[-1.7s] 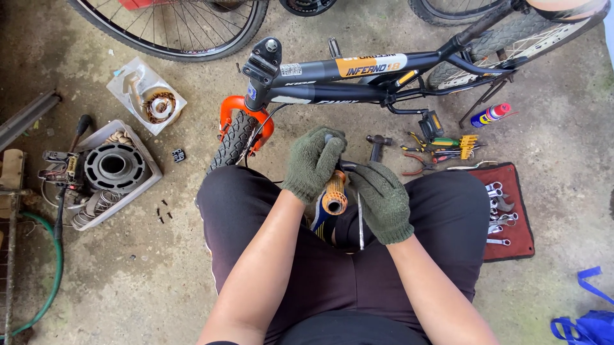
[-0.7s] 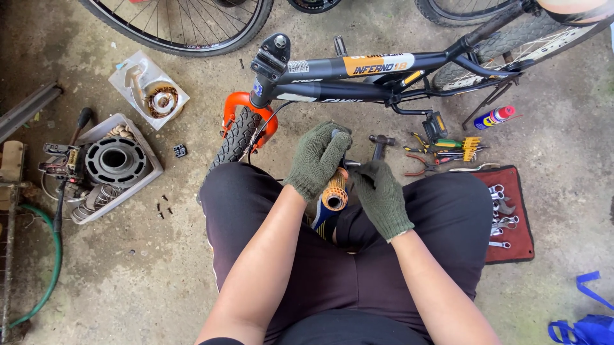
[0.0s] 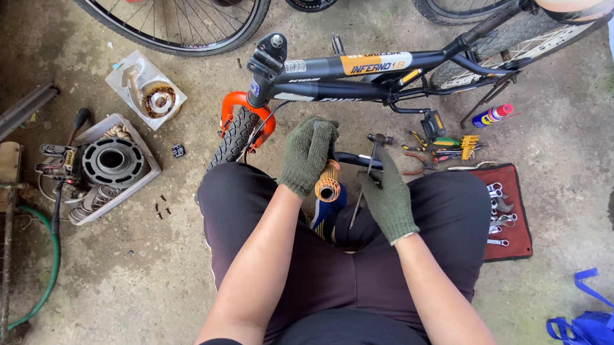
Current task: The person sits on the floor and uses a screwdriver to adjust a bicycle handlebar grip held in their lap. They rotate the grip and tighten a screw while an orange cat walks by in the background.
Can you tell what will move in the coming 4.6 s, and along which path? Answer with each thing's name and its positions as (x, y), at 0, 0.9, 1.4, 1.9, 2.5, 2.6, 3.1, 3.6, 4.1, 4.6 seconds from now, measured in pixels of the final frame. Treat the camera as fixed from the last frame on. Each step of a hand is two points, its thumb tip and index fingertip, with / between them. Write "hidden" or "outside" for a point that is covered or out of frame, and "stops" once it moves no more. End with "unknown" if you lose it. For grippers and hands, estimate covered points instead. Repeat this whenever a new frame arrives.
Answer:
bicycle handlebar with orange grip and brake lever: (330, 172) (331, 179) (335, 184) (338, 185) (339, 186) (339, 187) (342, 194) (342, 188) stops
long silver L-shaped hex key: (365, 184) (371, 173) (384, 137) (371, 130) (368, 136) (368, 138) (359, 163) (365, 139) (373, 210) (376, 132)
left hand: (329, 124)/(337, 131) (344, 143)/(338, 145) (346, 137)/(347, 147) (354, 141)/(349, 151) (352, 139)/(350, 151) (353, 139)/(350, 151) (362, 153)/(353, 162) (355, 146)/(353, 147) (351, 144)/(353, 150) (348, 137)/(356, 146)
right hand: (358, 175)/(371, 156) (390, 166)/(401, 156) (368, 160)/(366, 169) (360, 150)/(358, 152) (353, 166)/(354, 172) (355, 169)/(356, 176) (358, 175)/(361, 190) (351, 166)/(361, 168) (352, 179)/(353, 164) (358, 182)/(357, 175)

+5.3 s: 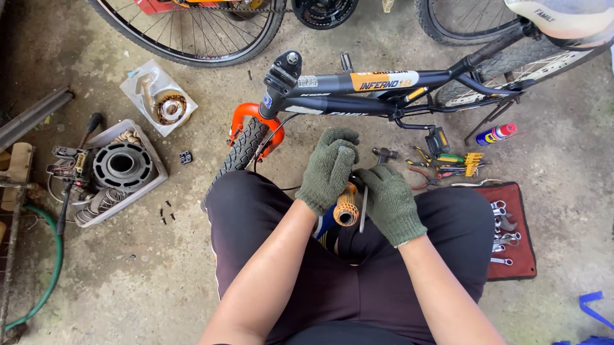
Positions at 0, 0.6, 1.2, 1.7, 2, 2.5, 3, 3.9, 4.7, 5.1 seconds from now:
bicycle handlebar with orange grip and brake lever: (347, 196) (345, 193) (343, 185) (340, 182) stops
long silver L-shaped hex key: (364, 207) (362, 214) (366, 207) (359, 201) (360, 203) (361, 202) (359, 180) (369, 186) (388, 224) (373, 213)
left hand: (349, 148)/(357, 157) (351, 150)/(351, 157) (338, 139)/(348, 149) (337, 138)/(344, 152) (347, 139)/(353, 144) (350, 147)/(346, 145) (353, 165)/(346, 141) (350, 145)/(353, 144) (340, 140)/(346, 155) (350, 151)/(349, 147)
right hand: (355, 188)/(357, 166) (350, 195)/(354, 186) (356, 188)/(355, 176) (351, 191)/(349, 182) (350, 195)/(349, 186) (353, 190)/(349, 178) (356, 192)/(344, 177) (359, 181)/(354, 168) (383, 179)/(382, 174) (371, 185)/(367, 168)

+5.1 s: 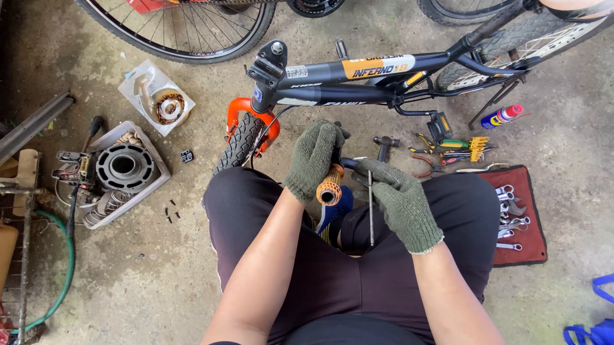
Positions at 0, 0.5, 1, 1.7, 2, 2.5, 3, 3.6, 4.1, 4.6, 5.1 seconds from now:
bicycle handlebar with orange grip and brake lever: (333, 175) (331, 174) (335, 189) (343, 190) (342, 188) (332, 179) (335, 183) (329, 178) (315, 178) (310, 182) (311, 191)
long silver L-shaped hex key: (370, 205) (363, 195) (381, 138) (362, 165) (364, 153) (348, 152) (350, 146) (347, 152) (333, 138) (325, 136) (320, 153)
left hand: (345, 143)/(344, 139) (332, 126)/(341, 138) (348, 144)/(357, 155) (342, 142)/(350, 159) (352, 155)/(350, 143) (338, 143)/(335, 137) (335, 131)/(338, 132) (331, 158)/(326, 150) (308, 170)/(312, 161) (299, 174)/(305, 167) (302, 179)/(305, 173)
right hand: (367, 177)/(362, 159) (371, 182)/(381, 163) (368, 166)/(365, 179) (356, 159)/(358, 159) (359, 149)/(355, 160) (349, 176)/(344, 140) (343, 144)/(344, 153) (343, 144)/(341, 151) (325, 142)/(331, 153) (323, 146)/(324, 155) (325, 155)/(329, 163)

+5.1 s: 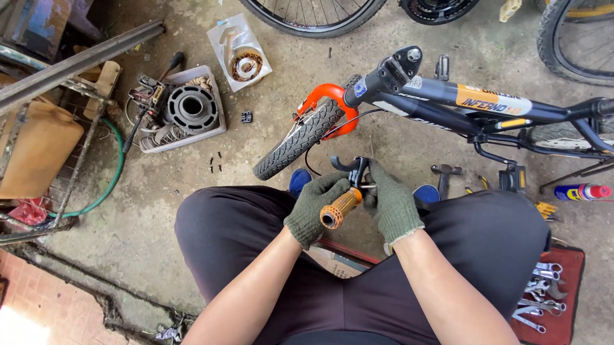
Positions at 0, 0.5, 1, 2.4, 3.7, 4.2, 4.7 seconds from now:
bicycle handlebar with orange grip and brake lever: (349, 199) (358, 195) (363, 195) (342, 179) (348, 183) stops
long silver L-shaped hex key: (371, 163) (398, 142) (405, 143) (369, 205) (394, 159) (388, 159) (388, 141)
left hand: (345, 185)/(350, 179) (353, 182)/(359, 174) (359, 182)/(367, 178) (345, 181)/(348, 165) (349, 181)/(354, 166) (346, 174)/(351, 167) (350, 178)/(355, 169)
right hand: (375, 167)/(376, 176) (387, 158)/(381, 176) (387, 172)/(391, 177) (373, 193)/(362, 174) (385, 163)/(381, 172) (384, 163)/(376, 170) (380, 162)/(380, 174)

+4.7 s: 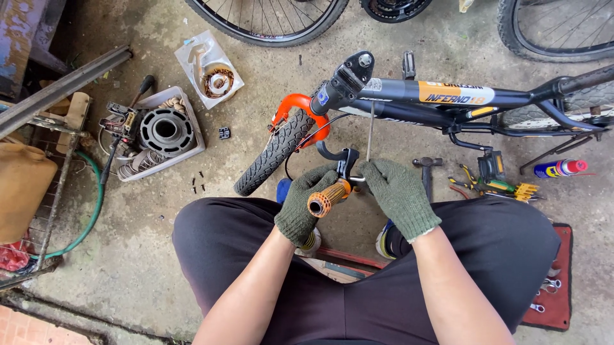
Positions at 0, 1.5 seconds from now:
long silver L-shaped hex key: (369, 142) (390, 148)

